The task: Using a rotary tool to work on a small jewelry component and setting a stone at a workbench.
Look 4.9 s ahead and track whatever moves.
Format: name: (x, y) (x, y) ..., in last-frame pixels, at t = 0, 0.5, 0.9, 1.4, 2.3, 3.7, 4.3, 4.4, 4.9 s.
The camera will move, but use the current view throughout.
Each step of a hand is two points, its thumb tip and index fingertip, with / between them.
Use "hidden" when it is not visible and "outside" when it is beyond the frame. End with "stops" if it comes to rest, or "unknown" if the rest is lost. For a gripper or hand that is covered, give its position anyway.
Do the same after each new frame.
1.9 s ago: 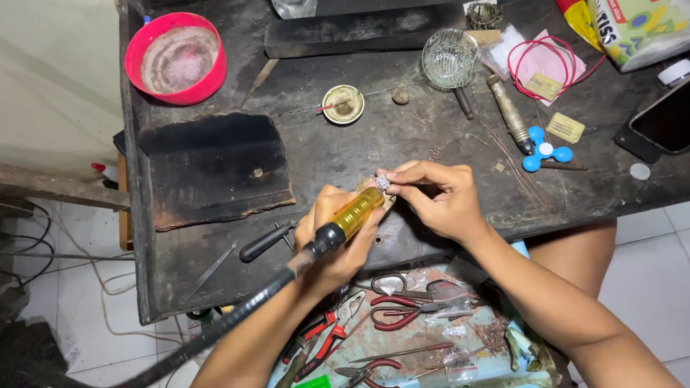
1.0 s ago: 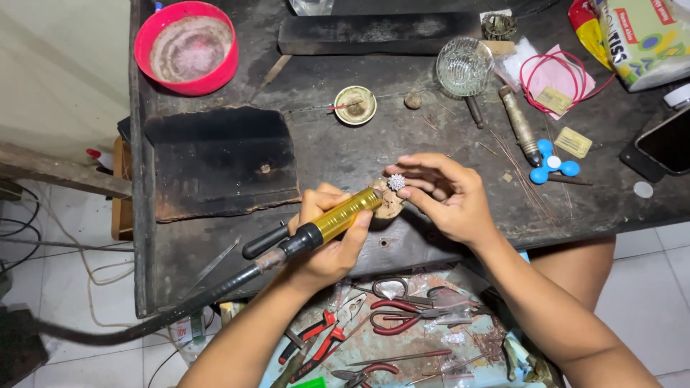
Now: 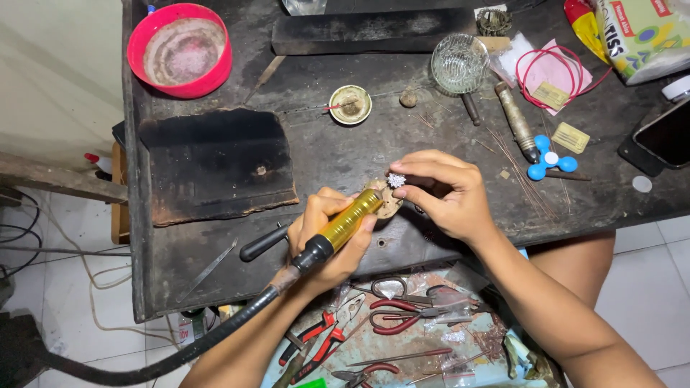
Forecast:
gold rotary tool handpiece: (342, 225) (335, 220) (337, 214) (344, 216) (341, 222) (340, 221) (351, 225) (352, 224) (373, 225)
left hand: (368, 216)/(347, 213) (363, 208)/(340, 205) (362, 202)/(341, 201) (369, 205)/(347, 200) (366, 211)/(345, 205) (366, 212)/(346, 204) (374, 218)/(352, 209) (375, 218)/(353, 208) (388, 221)/(370, 209)

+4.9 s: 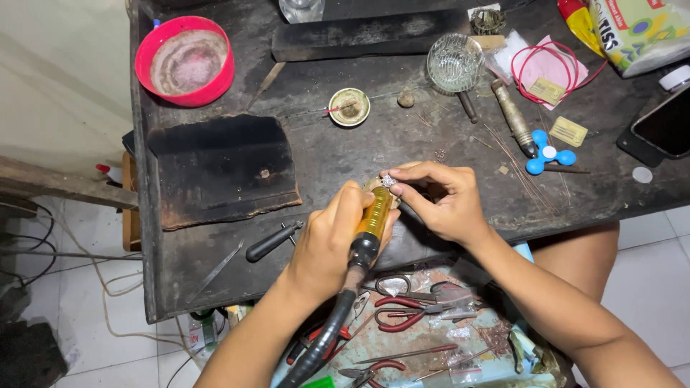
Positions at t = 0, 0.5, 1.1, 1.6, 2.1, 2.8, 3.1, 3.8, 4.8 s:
gold rotary tool handpiece: (372, 222) (353, 226) (355, 227) (363, 215) (353, 230) (354, 231) (358, 228) (348, 227) (357, 231)
left hand: (386, 217)/(369, 206) (377, 219)/(353, 210) (378, 219)/(356, 213) (381, 214)/(358, 206) (379, 222)/(354, 215) (379, 223)/(355, 217) (380, 223)/(356, 216) (377, 216)/(353, 212) (382, 225)/(356, 220)
right hand: (392, 186)/(392, 176) (395, 188)/(396, 176) (394, 188)/(395, 178) (393, 187)/(395, 180) (395, 187)/(395, 179) (395, 187)/(395, 180) (394, 188)/(395, 185) (394, 187)/(395, 182) (394, 190)/(397, 190)

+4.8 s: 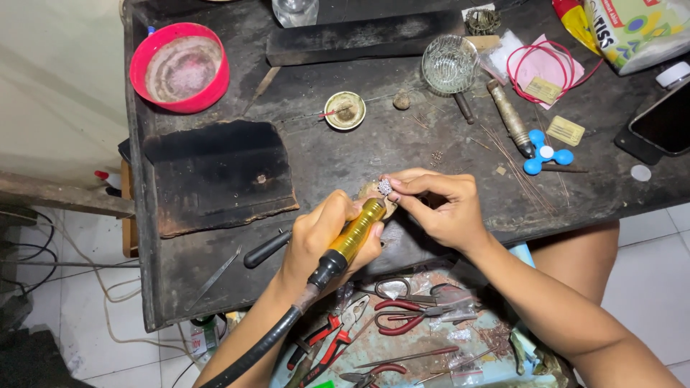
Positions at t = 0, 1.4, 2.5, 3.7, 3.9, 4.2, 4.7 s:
stone-studded cluster ring: (385, 188) (419, 229) (428, 255) (429, 249) (430, 247) (429, 248) (426, 241)
right hand: (389, 194)/(392, 194) (418, 241)/(430, 224) (435, 275)/(431, 246) (429, 273)/(434, 237) (426, 270)/(436, 234) (424, 269)/(441, 229) (419, 259)/(438, 228)

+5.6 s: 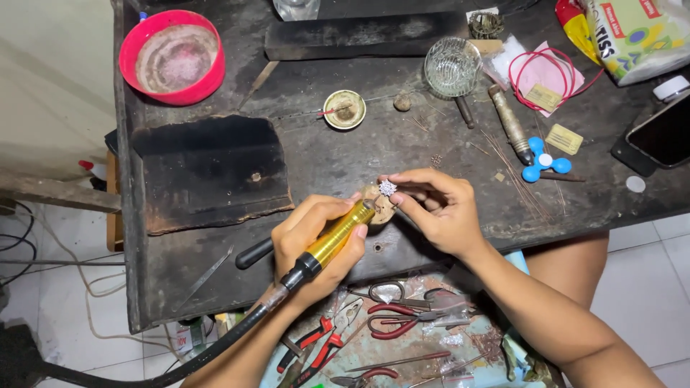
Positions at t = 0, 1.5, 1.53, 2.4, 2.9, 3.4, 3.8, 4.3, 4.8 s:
gold rotary tool handpiece: (334, 239) (336, 241) (336, 242) (343, 238) (327, 236) (329, 235) (339, 237) (342, 237) (321, 229)
right hand: (391, 195)/(390, 177) (388, 200)/(392, 188) (388, 199)/(391, 189) (389, 197)/(390, 198) stops

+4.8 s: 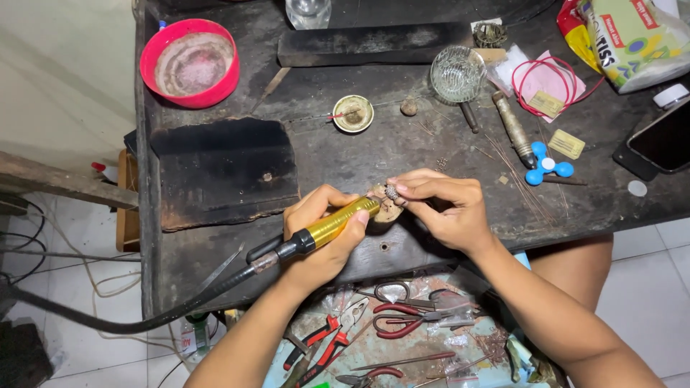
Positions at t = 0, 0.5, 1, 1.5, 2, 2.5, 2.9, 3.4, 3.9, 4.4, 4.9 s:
gold rotary tool handpiece: (331, 224) (341, 229) (347, 231) (331, 223) (352, 236) (354, 242) (354, 241) (359, 240) (352, 236) stops
left hand: (363, 210)/(353, 205) (374, 216)/(357, 210) (374, 220)/(362, 212) (364, 208)/(353, 204) (380, 221)/(364, 211) (382, 229)/(367, 218) (381, 228)/(366, 217) (383, 223)/(368, 216) (380, 224)/(362, 216) stops

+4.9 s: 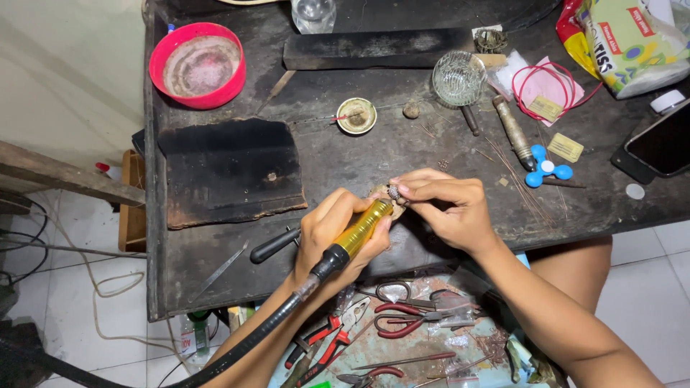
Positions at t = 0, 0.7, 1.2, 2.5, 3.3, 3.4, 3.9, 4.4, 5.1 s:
gold rotary tool handpiece: (357, 233) (350, 229) (355, 231) (353, 231) (344, 226) (344, 226) (352, 228) (343, 222) (355, 227)

